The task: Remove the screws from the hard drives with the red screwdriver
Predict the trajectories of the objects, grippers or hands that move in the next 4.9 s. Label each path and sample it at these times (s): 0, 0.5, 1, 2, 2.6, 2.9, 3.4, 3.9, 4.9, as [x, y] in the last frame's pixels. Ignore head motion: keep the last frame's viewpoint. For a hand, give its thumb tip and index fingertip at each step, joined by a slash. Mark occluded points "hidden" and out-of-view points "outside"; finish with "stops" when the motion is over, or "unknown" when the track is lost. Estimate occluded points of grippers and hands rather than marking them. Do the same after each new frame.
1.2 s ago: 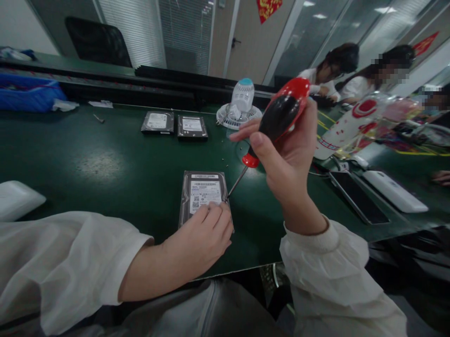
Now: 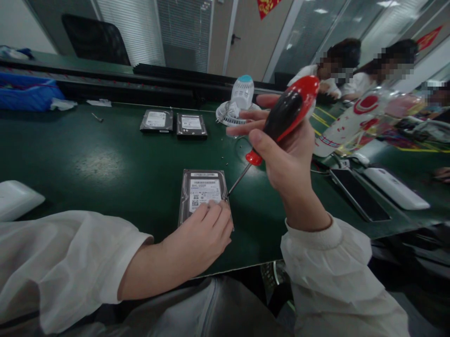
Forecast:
red and black screwdriver: [272, 132] [274, 132] [293, 133] [275, 139] [243, 183] [243, 183] [243, 188] [241, 184] [241, 184]
left hand: [229, 233]/[227, 211] [229, 234]/[227, 211] [229, 235]/[225, 213] [223, 195]/[220, 197] [221, 192]/[221, 193] [223, 193]/[223, 190] [219, 171]/[215, 170] [216, 157]/[212, 160] [218, 155]/[214, 156]
right hand: [251, 136]/[262, 103] [246, 137]/[270, 113] [278, 125]/[288, 113] [260, 134]/[276, 130] [235, 186]/[234, 171] [237, 191]/[235, 176] [237, 197]/[234, 182] [334, 181]/[344, 176] unknown

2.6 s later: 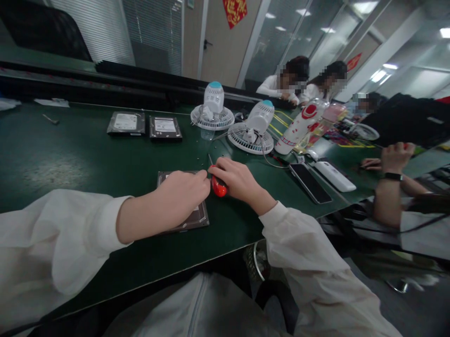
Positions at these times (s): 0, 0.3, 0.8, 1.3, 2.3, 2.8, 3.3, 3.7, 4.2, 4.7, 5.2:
red and black screwdriver: [217, 181] [217, 181] [216, 185] [215, 181] [215, 181] [215, 181] [215, 181] [215, 181] [215, 181] [213, 179] [262, 158]
left hand: [197, 190]/[197, 192] [199, 191]/[199, 188] [194, 171]/[191, 170] [191, 158]/[187, 161] [192, 156]/[190, 157] [195, 156]/[190, 158] [197, 165]/[191, 161] [208, 235]/[207, 238] [216, 278]/[215, 270] [217, 280]/[227, 261] [212, 272]/[228, 248]
right hand: [210, 184]/[209, 170] [213, 189]/[210, 175] [213, 194]/[210, 181] [292, 174]/[299, 169] unknown

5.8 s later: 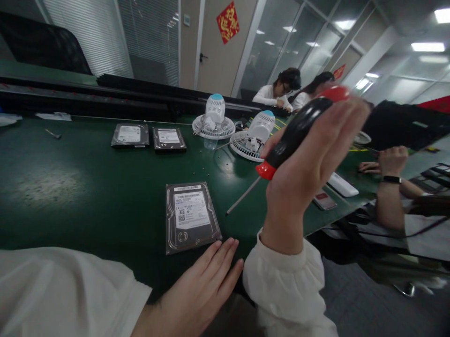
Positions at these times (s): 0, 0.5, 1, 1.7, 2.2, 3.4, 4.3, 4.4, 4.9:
red and black screwdriver: [288, 148] [268, 165] [257, 168] [249, 171] [246, 177] [259, 207] [246, 225] stops
left hand: [227, 291]/[241, 261] [227, 290]/[240, 261] [230, 287]/[240, 262] [230, 287]/[240, 261] [229, 288]/[240, 262] [233, 310]/[239, 264] [230, 302]/[238, 266] stops
right hand: [343, 108]/[326, 91] [302, 132]/[284, 138] [285, 136]/[276, 134] [276, 137]/[264, 135] [269, 146]/[262, 134] [249, 214]/[257, 203] [217, 208]/[220, 200] [213, 208]/[213, 196] [208, 209]/[208, 197]

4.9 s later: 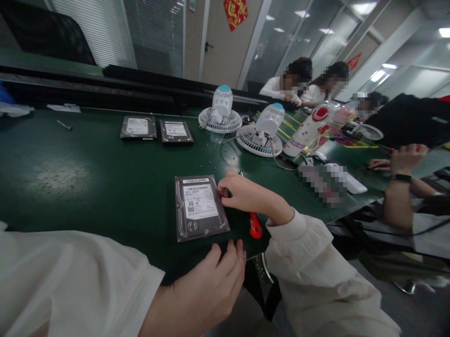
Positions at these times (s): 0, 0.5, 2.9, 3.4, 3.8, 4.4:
red and black screwdriver: [252, 213] [252, 213] [291, 138] [270, 164] [255, 167] [240, 168]
hard drive with white label: [200, 206] [200, 206] [226, 203] [228, 205] [233, 204] [233, 204]
left hand: [238, 290]/[246, 256] [239, 295]/[246, 255] [214, 229]/[192, 219] [213, 231]/[195, 228] [209, 231]/[199, 232] [210, 231]/[200, 234]

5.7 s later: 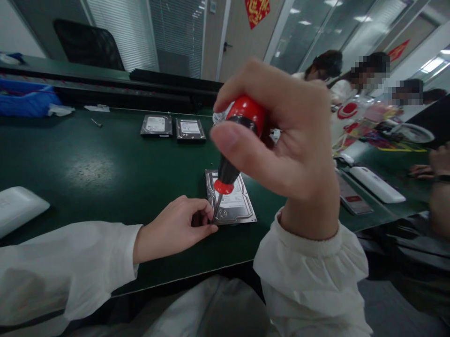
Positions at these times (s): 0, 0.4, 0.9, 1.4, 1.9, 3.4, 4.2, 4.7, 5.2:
red and black screwdriver: [233, 157] [237, 158] [236, 158] [240, 156] [248, 158] [245, 157] [250, 160] [242, 155] [247, 158]
right hand: [214, 133]/[222, 129] [210, 145]/[210, 113] [224, 137]/[204, 122] [224, 137]/[225, 130] [248, 139]/[219, 109] [236, 136]/[237, 126] [236, 141]/[240, 117] [242, 142]/[233, 124] [244, 140]/[227, 110]

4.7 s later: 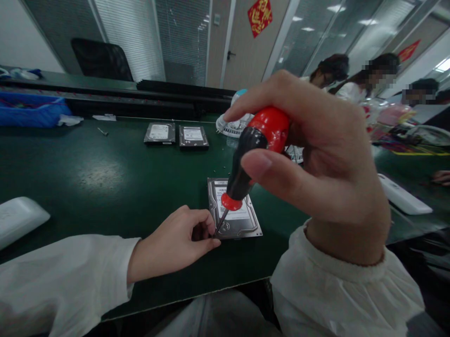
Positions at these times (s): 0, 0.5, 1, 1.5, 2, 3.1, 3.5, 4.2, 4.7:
red and black screwdriver: [243, 172] [249, 175] [244, 173] [246, 175] [250, 173] [254, 171] stops
right hand: [243, 159]/[234, 137] [245, 156]/[227, 122] unknown

